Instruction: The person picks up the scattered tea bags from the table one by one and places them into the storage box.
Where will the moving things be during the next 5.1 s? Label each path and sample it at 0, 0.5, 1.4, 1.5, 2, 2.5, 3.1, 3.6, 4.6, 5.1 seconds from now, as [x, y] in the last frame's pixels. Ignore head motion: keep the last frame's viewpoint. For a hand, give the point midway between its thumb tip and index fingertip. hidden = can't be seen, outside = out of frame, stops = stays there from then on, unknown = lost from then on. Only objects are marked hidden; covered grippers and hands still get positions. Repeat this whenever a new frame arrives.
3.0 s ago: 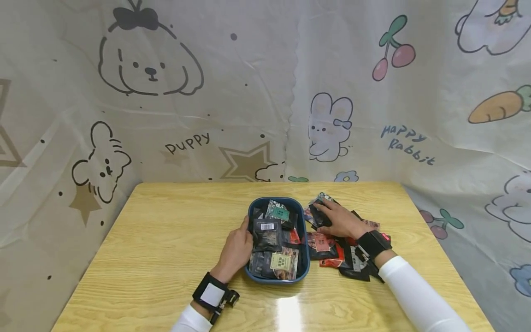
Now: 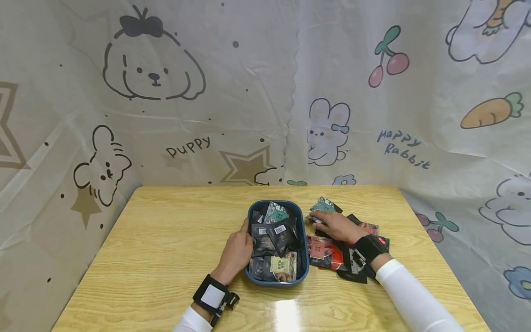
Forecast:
tea bag with orange label: [315, 219] [317, 215] [294, 198] [282, 200] [263, 219] stops
floral tea bag with teal label: [326, 206] [326, 206] [326, 206] [326, 206] [326, 206] [323, 209] [321, 211] [322, 204] [282, 218] [284, 225]
right hand: [305, 219] [311, 214] [292, 198] [283, 201] [261, 229] [294, 201] [310, 209] [316, 203] [272, 224] [280, 219]

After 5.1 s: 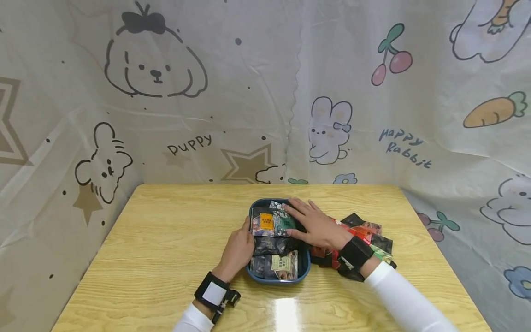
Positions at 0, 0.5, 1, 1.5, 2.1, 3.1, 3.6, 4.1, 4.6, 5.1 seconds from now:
red and black tea bag: [336, 257] [336, 257] [337, 257] [331, 242] [335, 213] [269, 261] stops
black tea bag with pink label: [320, 255] [320, 255] [320, 255] [320, 241] [309, 212] [309, 212] [309, 212] [309, 214] [319, 202] [284, 252]
right hand: [281, 217] [328, 225] [322, 254] [328, 242] [327, 216] [270, 240] [299, 211] [296, 213] [306, 203] [277, 251]

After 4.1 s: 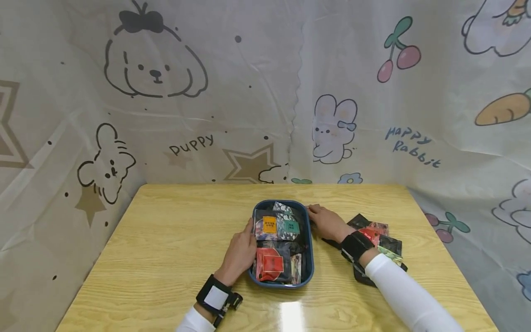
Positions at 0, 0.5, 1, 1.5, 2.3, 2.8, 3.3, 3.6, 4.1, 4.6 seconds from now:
black tea bag with pink label: [313, 215] [322, 203] [286, 255] [290, 262] [293, 258] stops
black tea bag with pink label: [338, 236] [338, 236] [338, 236] [338, 236] [336, 234] [331, 220] [267, 256] stops
right hand: [299, 214] [309, 203] [279, 253] [280, 258] [323, 236] [318, 218] [259, 256] [258, 263] [318, 230] [354, 254]

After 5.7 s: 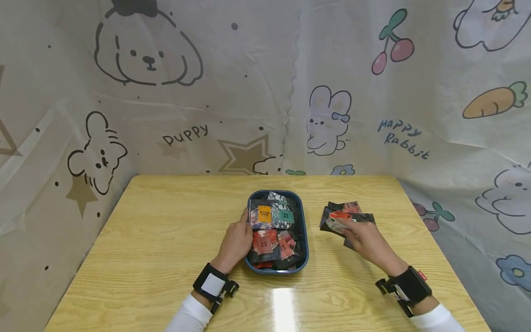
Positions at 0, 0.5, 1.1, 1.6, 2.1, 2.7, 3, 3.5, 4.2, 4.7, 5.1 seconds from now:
black tea bag with white label: [339, 226] [289, 229] [283, 246] stops
black tea bag with green label: [369, 241] [369, 241] [369, 241] [369, 241] [362, 229] [331, 202] [284, 218] [286, 227] stops
black tea bag with red label: [336, 219] [336, 219] [336, 219] [336, 219] [336, 219] [336, 219] [336, 219] [336, 219] [334, 220] [335, 218] [331, 205]
right hand: [329, 223] [285, 230] [281, 246] [332, 219] [342, 231] [320, 205] [278, 218] [267, 237] [318, 216] [321, 219] [323, 204]

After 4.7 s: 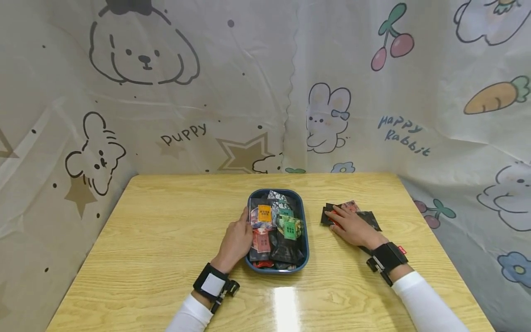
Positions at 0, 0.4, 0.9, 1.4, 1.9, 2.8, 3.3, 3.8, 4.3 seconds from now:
black tea bag with red label: [334, 218] [332, 204] [280, 214] [270, 251] [281, 253] stops
black tea bag with barcode: [369, 219] [369, 219] [369, 219] [369, 219] [369, 219] [363, 216] [325, 196] [271, 220] [272, 230]
right hand: [321, 217] [323, 202] [280, 217] [255, 253] [318, 216] [353, 211] [315, 198] [265, 216] [258, 234]

